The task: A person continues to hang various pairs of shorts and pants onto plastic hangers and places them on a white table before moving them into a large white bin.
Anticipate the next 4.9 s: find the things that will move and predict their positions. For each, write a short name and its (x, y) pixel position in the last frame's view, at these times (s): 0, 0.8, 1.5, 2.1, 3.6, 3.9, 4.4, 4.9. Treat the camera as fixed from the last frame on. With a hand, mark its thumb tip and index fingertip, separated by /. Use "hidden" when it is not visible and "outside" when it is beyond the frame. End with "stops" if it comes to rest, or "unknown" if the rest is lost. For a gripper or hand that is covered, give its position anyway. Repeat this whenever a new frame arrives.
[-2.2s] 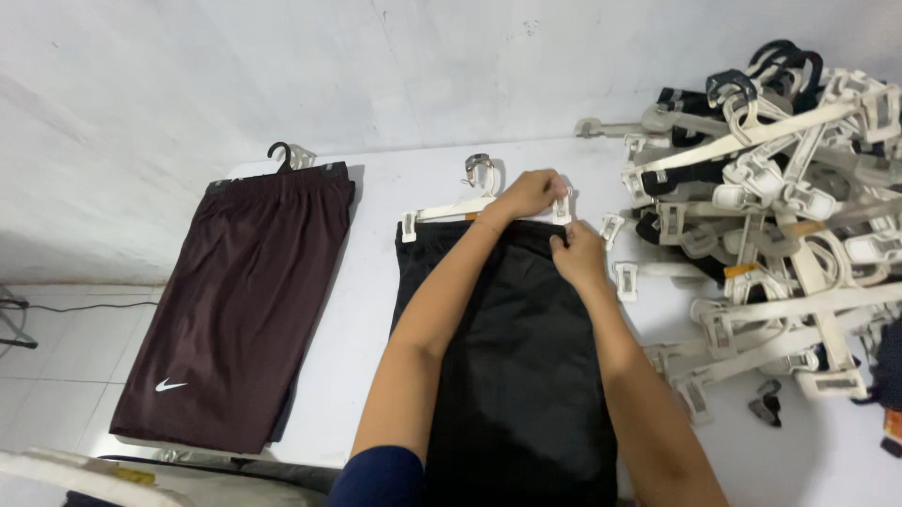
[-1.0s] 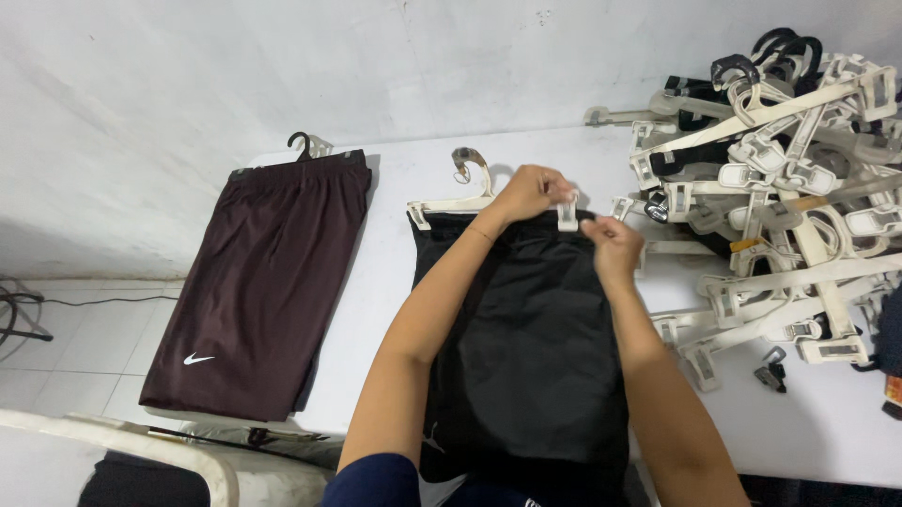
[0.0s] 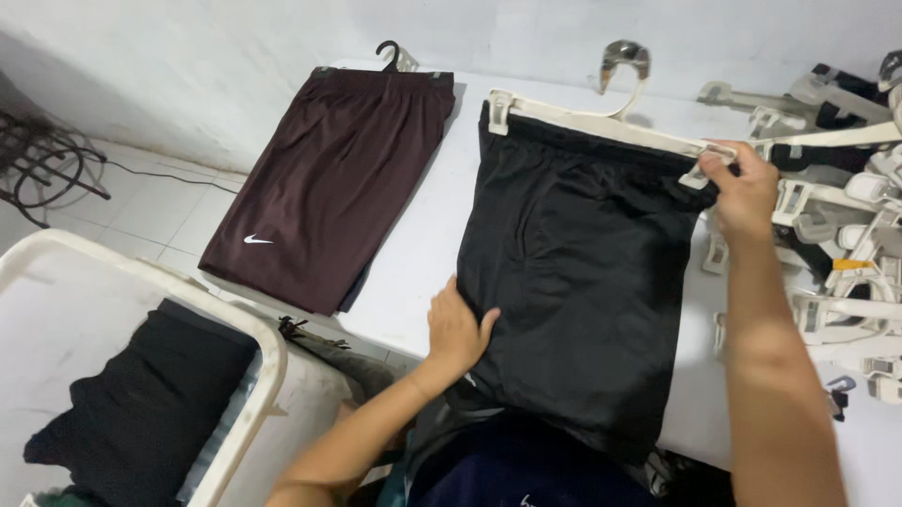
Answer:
black Puma shorts: (581, 282) (533, 278) (364, 188) (320, 183) (326, 176) (353, 176) (353, 176) hidden
white clip hanger: (612, 128) (549, 125) (421, 65) (372, 66) (389, 79) (389, 79) (389, 79) hidden
left hand: (497, 310)/(451, 277) (427, 375)/(422, 364) (203, 258)/(207, 238) (177, 230)/(182, 217) (335, 290)/(328, 294) (322, 216)/(317, 198) (519, 352)/(529, 306) (866, 439)/outside
right hand: (705, 156)/(709, 144) (618, 126)/(621, 121) (476, 70)/(483, 68) (413, 66)/(427, 63) (323, 181)/(323, 146) (318, 297)/(302, 282) (584, 332)/(573, 312) outside

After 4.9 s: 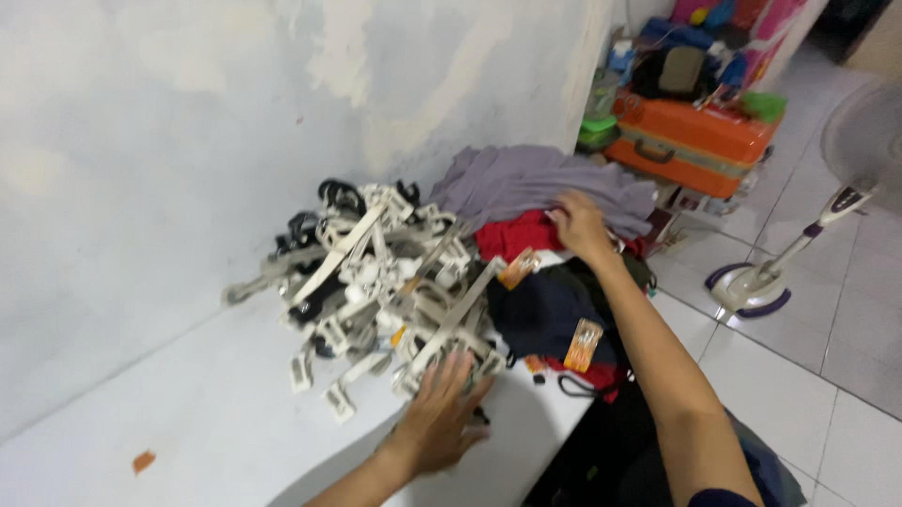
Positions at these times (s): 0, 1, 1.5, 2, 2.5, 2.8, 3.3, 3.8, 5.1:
navy drawstring shorts: (550, 313) (550, 313) (554, 318) (552, 321) (565, 331) (565, 337) (542, 321) (501, 325) outside
left hand: (487, 434)/(491, 376) (590, 331)/(582, 299) (563, 334)/(563, 332) (573, 364)/(567, 359) (560, 285)/(585, 293) (561, 293)/(558, 287) (554, 286)/(547, 281) (418, 457)/(405, 381) outside
right hand: (552, 211)/(553, 198) (578, 245)/(578, 244) (564, 274)/(586, 234) (556, 275)/(558, 242) (529, 349)/(542, 355) (558, 339)/(571, 363) (518, 389)/(528, 401) (457, 351)/(465, 373) outside/(310, 506)

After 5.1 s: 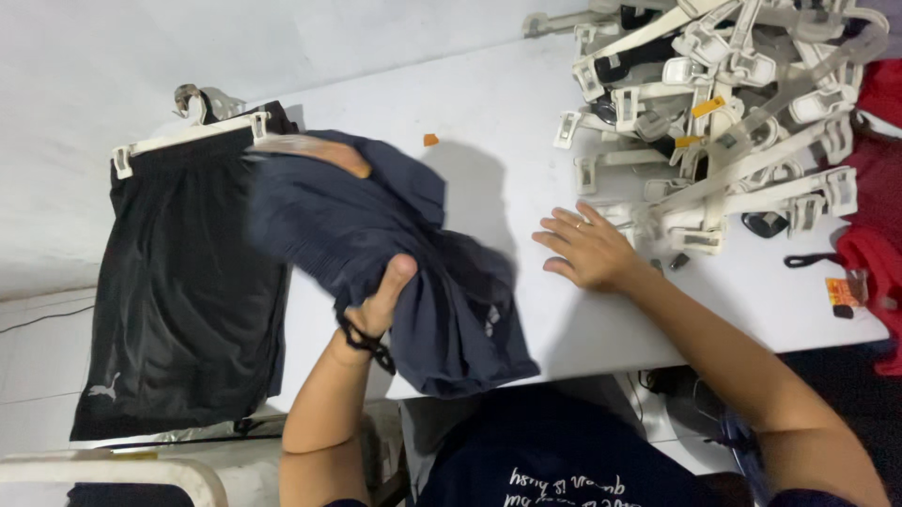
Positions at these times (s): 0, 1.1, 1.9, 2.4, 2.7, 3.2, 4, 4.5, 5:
navy drawstring shorts: (395, 261) (502, 168) (474, 196) (500, 261) (493, 266) (490, 264) (468, 249) (474, 253) (459, 210)
left hand: (425, 233)/(410, 232) (429, 303)/(408, 237) (346, 203)/(416, 165) (473, 255)/(468, 243) (453, 240)/(426, 237) (423, 213)/(427, 189) (368, 179)/(358, 162) (414, 378)/(411, 343) (373, 217)/(350, 201)
right hand: (542, 266)/(538, 236) (526, 81)/(497, 95) (522, 101)/(479, 111) (544, 169)/(547, 182) (528, 184)/(560, 167) (566, 181)/(570, 129) (511, 154)/(520, 130) (521, 342)/(516, 334) (522, 164)/(528, 144)

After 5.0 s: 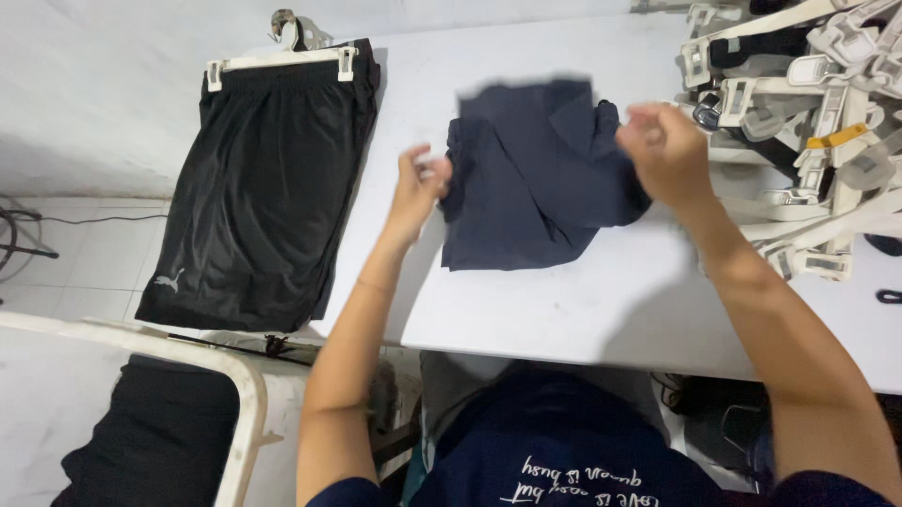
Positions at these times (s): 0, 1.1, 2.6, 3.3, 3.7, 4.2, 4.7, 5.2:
navy drawstring shorts: (536, 176) (538, 197) (542, 243) (553, 243) (552, 263) (540, 256) (537, 265) (542, 279)
left hand: (450, 167)/(428, 149) (492, 248)/(474, 196) (462, 161)/(442, 158) (485, 168)/(482, 161) (428, 322)/(449, 307) (457, 158)/(447, 132) (608, 152)/(592, 121) (537, 141)/(526, 123)
right hand: (613, 139)/(624, 120) (584, 221)/(571, 218) (601, 156)/(642, 141) (643, 198)/(645, 192) (679, 384)/(659, 373) (596, 149)/(616, 142) (592, 236)/(593, 238) (625, 236)/(629, 240)

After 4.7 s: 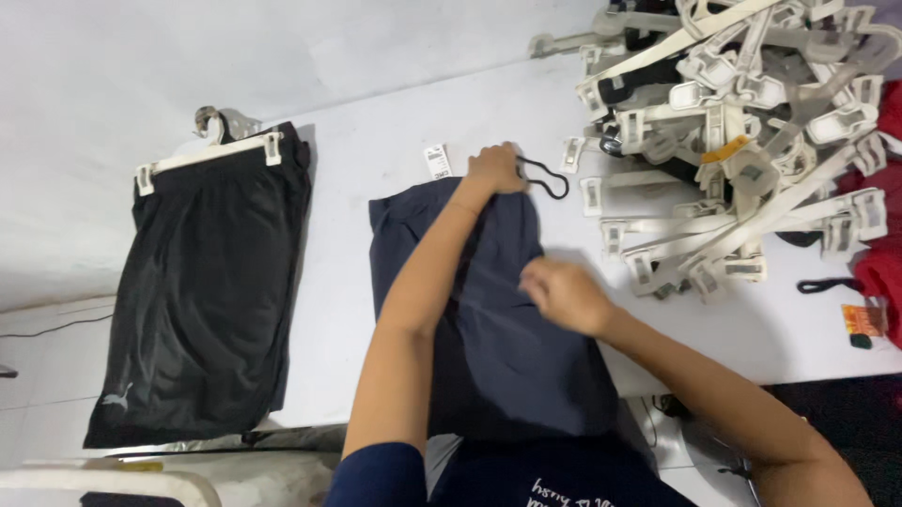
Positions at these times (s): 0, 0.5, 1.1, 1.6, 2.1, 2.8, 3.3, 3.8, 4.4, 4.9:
navy drawstring shorts: (486, 303) (495, 314) (516, 299) (502, 291) (498, 295) (498, 295) (504, 291) (494, 330) (490, 335) (485, 334)
left hand: (533, 183)/(513, 155) (467, 182)/(454, 166) (437, 176)/(412, 166) (401, 194)/(371, 184) (461, 262)/(446, 228) (398, 275)/(373, 262) (398, 195)/(384, 179) (444, 303)/(447, 284) (451, 281)/(453, 290) (446, 256)/(475, 238)
right hand: (525, 272)/(527, 272) (560, 263)/(565, 264) (551, 203)/(577, 196) (485, 226)/(485, 198) (524, 319)/(531, 269) (579, 278)/(591, 265) (512, 161)/(519, 134) (527, 290)/(529, 246) (514, 251)/(523, 218) (527, 219)/(527, 223)

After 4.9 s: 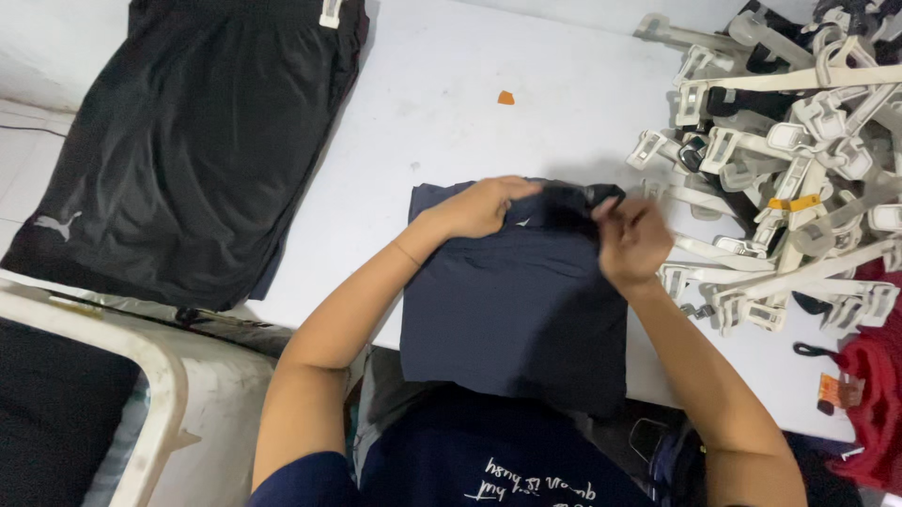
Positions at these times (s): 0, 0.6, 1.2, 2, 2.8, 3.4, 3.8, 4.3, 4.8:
navy drawstring shorts: (514, 293) (518, 288) (522, 290) (525, 289) (538, 295) (543, 295) (546, 295) (638, 276) (638, 276)
translucent gray clip hanger: (850, 218) (850, 218) (850, 218) (850, 218) (850, 218) (850, 218) (850, 218) (897, 198) (885, 200)
left hand: (510, 200)/(549, 192) (509, 210)/(551, 203) (514, 207)/(556, 183) (506, 220)/(543, 204) (450, 224)/(477, 210) (455, 228)/(443, 220) (454, 207)/(440, 202) (683, 208)/(685, 198) (835, 227)/(816, 215)
right hand: (606, 193)/(603, 197) (568, 240)/(562, 230) (557, 236)/(553, 227) (596, 245)/(594, 239) (620, 220)/(617, 205) (612, 221)/(609, 214) (661, 240)/(664, 221) (899, 215)/outside outside

